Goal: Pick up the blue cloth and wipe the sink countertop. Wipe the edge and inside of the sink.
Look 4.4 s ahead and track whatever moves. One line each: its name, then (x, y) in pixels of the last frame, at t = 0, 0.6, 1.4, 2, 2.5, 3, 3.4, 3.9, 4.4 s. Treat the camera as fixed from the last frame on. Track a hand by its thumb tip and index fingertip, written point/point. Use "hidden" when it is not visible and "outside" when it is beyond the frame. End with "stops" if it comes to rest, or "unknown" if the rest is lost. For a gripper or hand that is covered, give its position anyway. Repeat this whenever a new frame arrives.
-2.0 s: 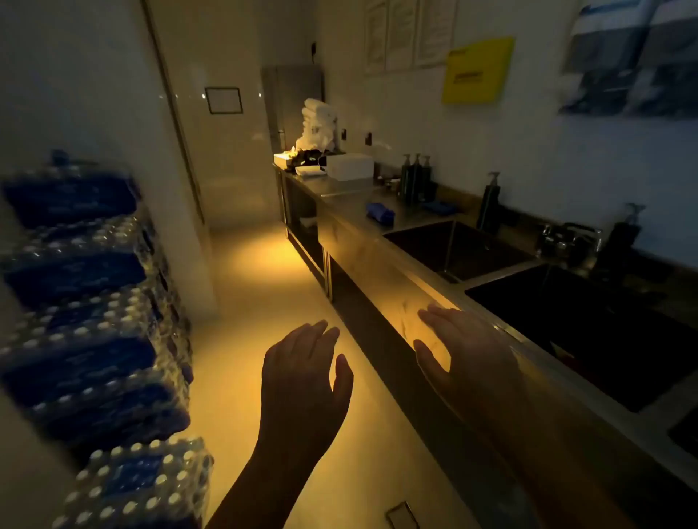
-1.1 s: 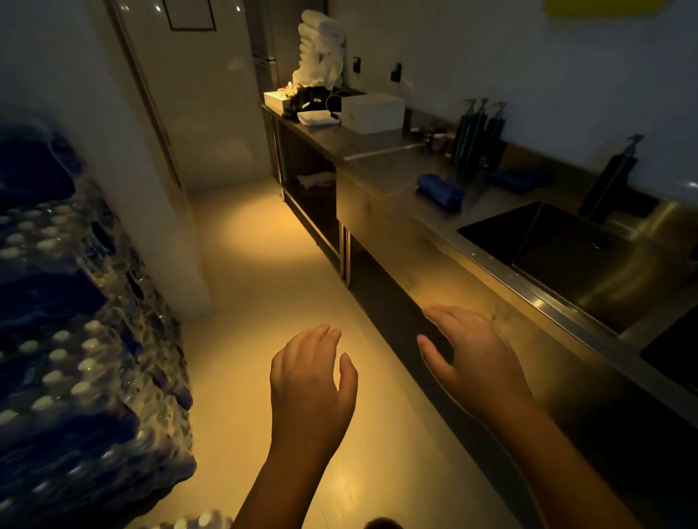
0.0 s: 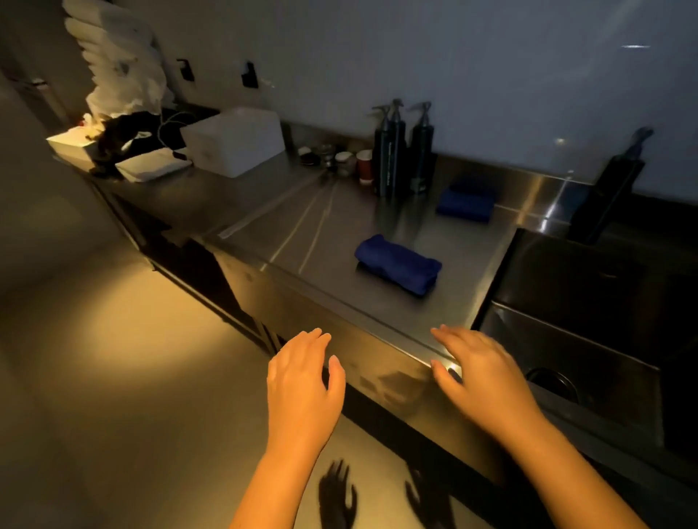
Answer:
rolled blue cloth: (398, 265) (398, 265) (393, 265) (390, 280) (393, 304) (452, 361) (545, 433) outside outside
left hand: (332, 358)/(329, 338) (324, 269)/(325, 251) (337, 248)/(336, 247) (333, 253)/(333, 252) (334, 274)/(339, 275) (398, 314)/(407, 294) (467, 359)/(479, 337) (604, 497)/(622, 468) outside/(670, 500)
right hand: (431, 360)/(430, 329) (369, 271)/(376, 246) (371, 265)/(374, 234) (373, 269)/(379, 243) (378, 274)/(393, 258) (448, 315)/(475, 300) (543, 380)/(588, 362) outside outside

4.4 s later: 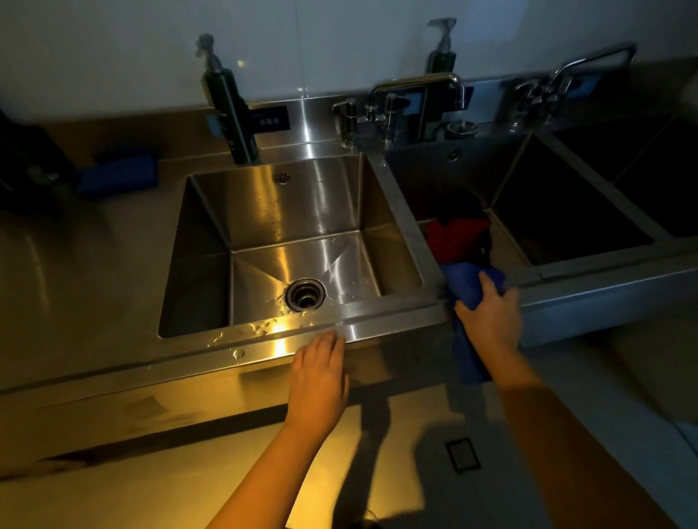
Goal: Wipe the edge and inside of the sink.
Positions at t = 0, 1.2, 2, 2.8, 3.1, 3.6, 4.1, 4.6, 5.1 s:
rolled blue cloth: (472, 319) (430, 329) (379, 340) (303, 355) (279, 361) (114, 394) (163, 385) (91, 399) (38, 413)
left hand: (338, 383)/(340, 344) (330, 378)/(330, 344) (280, 393)/(281, 360) (172, 410)/(168, 379) (164, 411)/(165, 378) (64, 425)/(62, 395) (51, 423)/(65, 396) (7, 422)/(28, 403) outside/(11, 410)
right hand: (456, 300)/(483, 271) (414, 305)/(428, 280) (365, 318)/(377, 289) (289, 334)/(305, 304) (265, 338)/(283, 307) (102, 370)/(132, 333) (154, 363)/(179, 327) (81, 372)/(110, 336) (27, 389)/(53, 351)

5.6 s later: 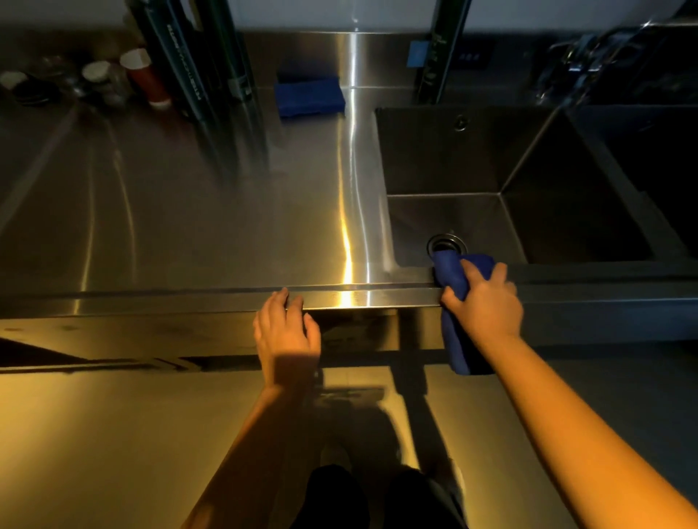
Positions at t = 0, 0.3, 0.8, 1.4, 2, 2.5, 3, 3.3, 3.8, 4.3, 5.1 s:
rolled blue cloth: (462, 310) (428, 309) (508, 307) (666, 302) (596, 305) (696, 301) (696, 301) outside outside (677, 167) (580, 116)
left hand: (307, 314)/(299, 302) (340, 323)/(335, 305) (451, 320)/(441, 300) (543, 335)/(545, 303) (541, 333)/(541, 303) (541, 331)/(541, 305) (580, 301)/(559, 294) (635, 243)/(617, 235) (643, 212)/(629, 200) (655, 201)/(623, 190) (648, 178)/(611, 176)
right hand: (445, 289)/(464, 259) (414, 289)/(427, 257) (495, 286)/(506, 254) (660, 280)/(670, 254) (580, 282)/(587, 253) (684, 279)/(696, 252) (695, 281)/(694, 258) (689, 272)/outside outside (666, 149)/(661, 123) (574, 105)/(570, 87)

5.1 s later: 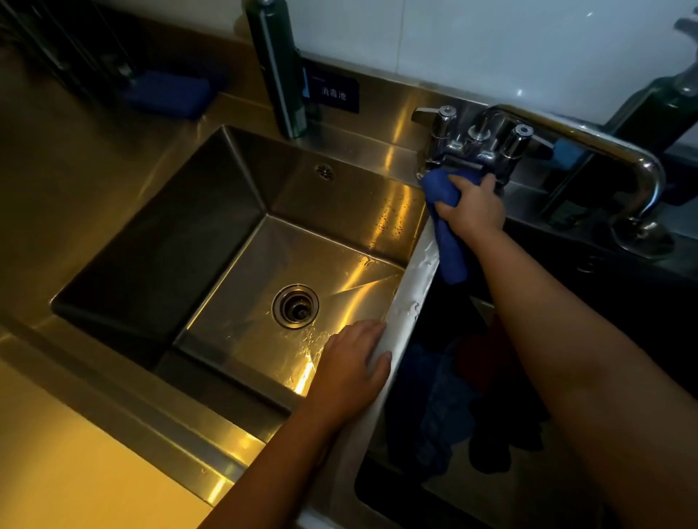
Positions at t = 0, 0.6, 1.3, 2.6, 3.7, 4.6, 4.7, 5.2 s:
rolled blue cloth: (450, 218) (421, 304) (423, 286) (364, 417) (350, 440) (424, 282) (430, 265) (424, 284)
left hand: (391, 350)/(388, 321) (382, 370)/(376, 340) (360, 409)/(355, 378) (297, 481)/(302, 469) (303, 493)/(302, 468) (385, 364)/(383, 334) (387, 365)/(383, 334) (366, 385)/(362, 351)
right hand: (438, 201)/(453, 173) (400, 291)/(402, 251) (405, 273)/(403, 238) (338, 410)/(339, 359) (328, 460)/(328, 405) (405, 272)/(411, 235) (414, 254)/(421, 218) (407, 272)/(415, 235)

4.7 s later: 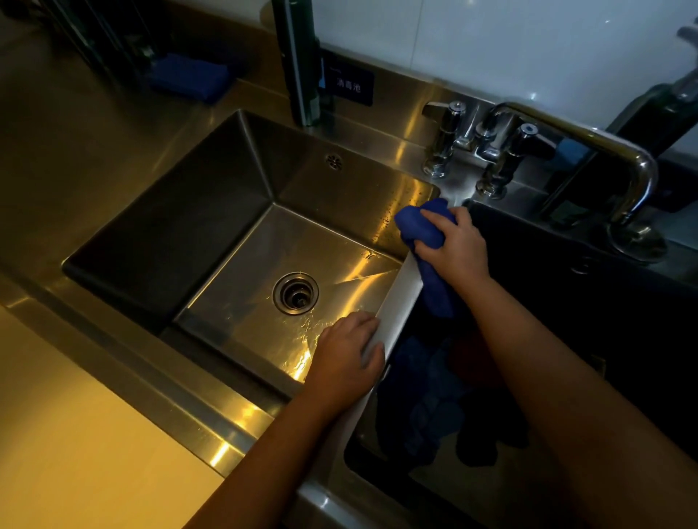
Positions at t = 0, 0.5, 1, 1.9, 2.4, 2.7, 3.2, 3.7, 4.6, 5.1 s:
rolled blue cloth: (431, 254) (424, 271) (382, 367) (219, 295) (251, 272) (279, 270) (300, 295) (301, 346) (315, 351) (308, 340)
left hand: (383, 343)/(381, 315) (362, 359)/(359, 329) (312, 361)/(318, 332) (136, 269)/(148, 245) (180, 196)/(206, 191) (243, 172)/(265, 167) (307, 163)/(326, 147) (309, 163)/(328, 141) stops
right hand: (416, 243)/(425, 209) (408, 259)/(418, 224) (358, 351)/(378, 303) (210, 274)/(242, 232) (250, 248)/(288, 223) (284, 249)/(320, 232) (313, 279)/(345, 291) (318, 339)/(334, 362) (330, 342)/(345, 371) (318, 334)/(339, 354)

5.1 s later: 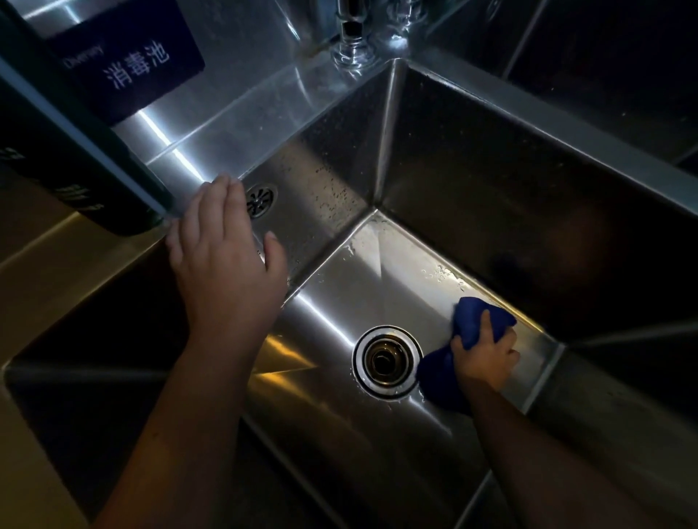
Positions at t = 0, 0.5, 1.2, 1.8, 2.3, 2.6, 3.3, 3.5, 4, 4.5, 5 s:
rolled blue cloth: (464, 352) (398, 280) (391, 260) (322, 339) (355, 319) (347, 299) (368, 276) (388, 307) (386, 271) (463, 352) (435, 447)
left hand: (266, 235)/(228, 182) (264, 234)/(230, 179) (262, 228)/(228, 178) (249, 230)/(227, 179) (247, 231)/(228, 179) (247, 232)/(228, 181) (252, 232)/(229, 182) (255, 232)/(229, 181) (263, 234)/(231, 184) (264, 231)/(229, 175) (263, 224)/(227, 167)
right hand: (459, 336)/(491, 312) (381, 270)/(402, 237) (377, 255)/(376, 220) (304, 344)/(289, 307) (331, 326)/(330, 289) (329, 299)/(319, 265) (354, 269)/(349, 235) (373, 303)/(371, 265) (374, 261)/(378, 227) (458, 339)/(477, 305) (431, 423)/(462, 388)

